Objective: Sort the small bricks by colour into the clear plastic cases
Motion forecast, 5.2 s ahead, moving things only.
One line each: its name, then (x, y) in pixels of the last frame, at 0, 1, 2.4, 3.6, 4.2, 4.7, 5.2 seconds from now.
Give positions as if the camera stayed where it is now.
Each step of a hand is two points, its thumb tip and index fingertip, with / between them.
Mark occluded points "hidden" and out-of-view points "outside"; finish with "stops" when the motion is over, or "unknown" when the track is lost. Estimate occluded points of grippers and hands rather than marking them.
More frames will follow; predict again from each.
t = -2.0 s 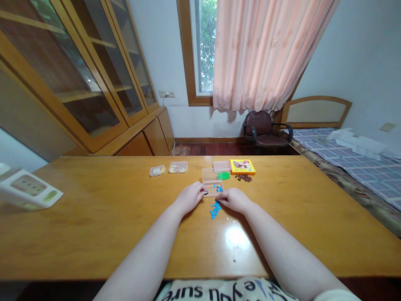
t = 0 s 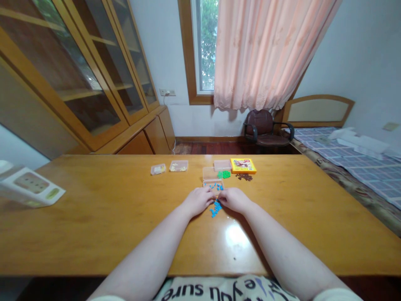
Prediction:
left hand: (214, 201)/(215, 200) (211, 198)/(211, 198) (210, 204)/(210, 205) (210, 208)/(211, 209) (210, 208)/(211, 208) (210, 207)/(209, 207) (211, 198)/(211, 198)
right hand: (219, 199)/(220, 202) (221, 202)/(217, 203) (221, 198)/(219, 199) (218, 202)/(216, 203) (222, 191)/(219, 190) (220, 201)/(219, 202) (220, 200)/(219, 201)

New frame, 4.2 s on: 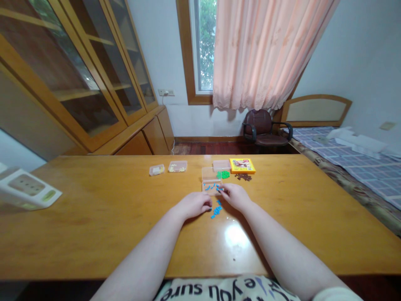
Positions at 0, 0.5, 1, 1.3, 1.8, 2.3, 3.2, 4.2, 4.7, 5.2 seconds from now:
left hand: (209, 209)/(210, 208) (209, 208)/(208, 207) (210, 199)/(210, 199) (209, 194)/(211, 191) (213, 212)/(213, 211) (210, 211)/(210, 207) (210, 205)/(209, 205) (211, 200)/(213, 200) (214, 206)/(217, 206) (211, 204)/(211, 204)
right hand: (221, 192)/(218, 190) (219, 202)/(218, 203) (219, 200)/(218, 201) (223, 197)/(221, 198) (222, 201)/(219, 201) (221, 194)/(219, 194) (219, 202)/(216, 202) (219, 199)/(219, 201) (222, 192)/(220, 193) (225, 203)/(220, 203)

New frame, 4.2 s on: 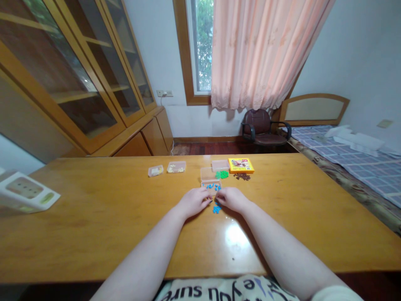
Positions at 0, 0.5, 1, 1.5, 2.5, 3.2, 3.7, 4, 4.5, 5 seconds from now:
left hand: (210, 200)/(212, 200) (213, 206)/(216, 206) (210, 204)/(210, 204) (206, 191)/(207, 189) (209, 205)/(211, 205) (208, 204)/(209, 204) stops
right hand: (218, 199)/(218, 201) (221, 192)/(219, 193) (224, 203)/(219, 203) (221, 202)/(219, 204) (221, 194)/(217, 192) (218, 203)/(216, 204) (217, 199)/(216, 200) (220, 190)/(218, 189) (218, 206)/(214, 207) (219, 203)/(216, 205)

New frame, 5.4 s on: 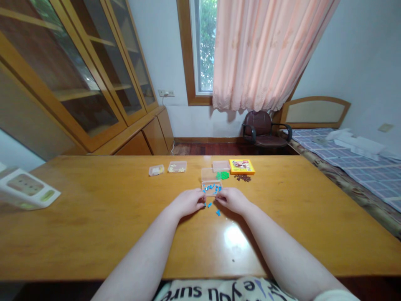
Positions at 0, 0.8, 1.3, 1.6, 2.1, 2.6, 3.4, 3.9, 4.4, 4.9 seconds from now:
left hand: (204, 206)/(204, 203) (205, 196)/(206, 197) (209, 209)/(207, 203) (208, 206)/(206, 207) (208, 205)/(209, 205) (208, 200)/(209, 199) (216, 215)/(218, 211) (211, 206)/(212, 206) stops
right hand: (217, 199)/(216, 201) (213, 206)/(209, 205) (215, 201)/(214, 201) (219, 190)/(217, 189) (222, 209)/(216, 206) (222, 210)/(217, 210) (224, 185)/(222, 186) (218, 202)/(218, 203) (215, 203)/(212, 205) (220, 191)/(216, 188)

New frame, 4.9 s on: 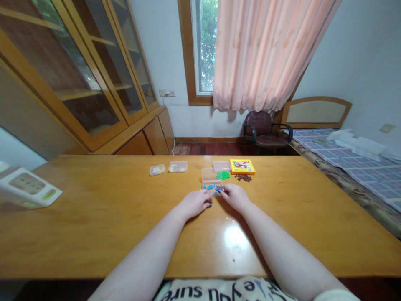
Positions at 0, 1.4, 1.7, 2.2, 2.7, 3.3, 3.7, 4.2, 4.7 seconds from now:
clear plastic case with hinged lid: (212, 186) (212, 187) (213, 187) (212, 189) (212, 188) (213, 188) (212, 187) (208, 184) (196, 171)
small blue bricks: (212, 188) (212, 188) (213, 189) (212, 191) (212, 190) (213, 189) (212, 188) (207, 185) (196, 172)
left hand: (209, 204)/(211, 204) (209, 199)/(202, 173) (207, 198)/(200, 172) (207, 198)/(199, 172) (205, 195)/(210, 185) (214, 207)/(214, 191) (215, 209)/(214, 191) (211, 203)/(213, 190) (200, 186)/(197, 173)
right hand: (220, 191)/(217, 188) (223, 186)/(225, 173) (218, 196)/(223, 172) (219, 196)/(222, 172) (219, 193)/(213, 188) (217, 201)/(212, 194) (217, 203)/(212, 193) (217, 200)/(210, 189) (217, 196)/(216, 183)

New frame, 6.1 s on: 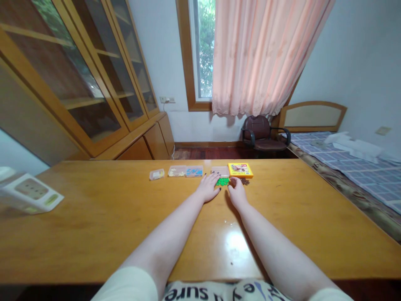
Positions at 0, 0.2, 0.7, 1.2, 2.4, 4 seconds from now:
empty clear plastic case: (220, 171) (220, 175) (217, 178) (213, 184) (212, 186) (212, 189)
pile of small green bricks: (222, 181) (222, 185) (221, 188) (216, 197) (216, 198) (216, 203)
left hand: (220, 189)/(221, 176) (219, 192)/(221, 179) (216, 198)/(218, 184) (210, 205)/(212, 190) (208, 202)/(209, 185) (206, 200)/(211, 189)
right hand: (229, 186)/(230, 178) (228, 187)/(229, 178) (224, 190)/(225, 178) (220, 193)/(222, 183) (224, 187)/(224, 180) (231, 183)/(227, 184)

